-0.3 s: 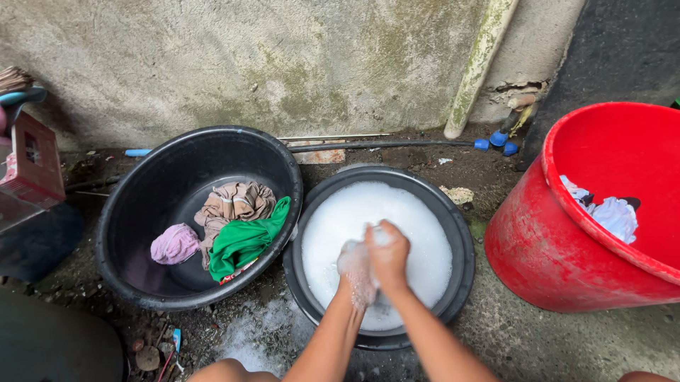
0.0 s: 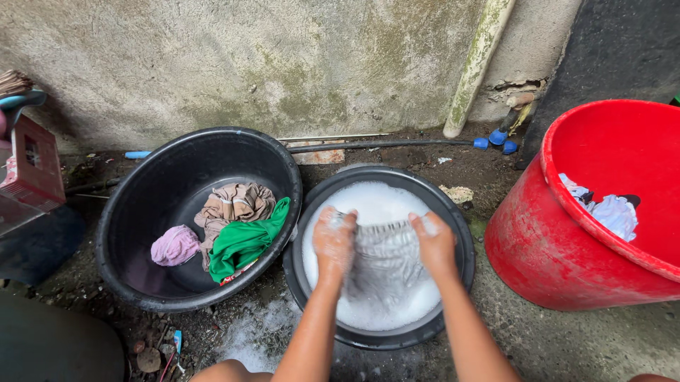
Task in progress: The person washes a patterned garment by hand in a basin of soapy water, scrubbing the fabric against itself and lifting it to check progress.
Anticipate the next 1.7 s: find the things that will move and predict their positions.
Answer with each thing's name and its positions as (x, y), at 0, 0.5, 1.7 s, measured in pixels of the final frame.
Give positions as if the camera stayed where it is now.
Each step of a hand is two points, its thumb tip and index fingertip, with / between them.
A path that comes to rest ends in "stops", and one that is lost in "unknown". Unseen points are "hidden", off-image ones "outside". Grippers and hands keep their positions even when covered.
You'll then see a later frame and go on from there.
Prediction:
left hand: (355, 214)/(347, 223) (342, 211)/(324, 226) (351, 214)/(381, 216)
right hand: (413, 219)/(417, 228) (410, 207)/(414, 220) (375, 232)/(364, 225)

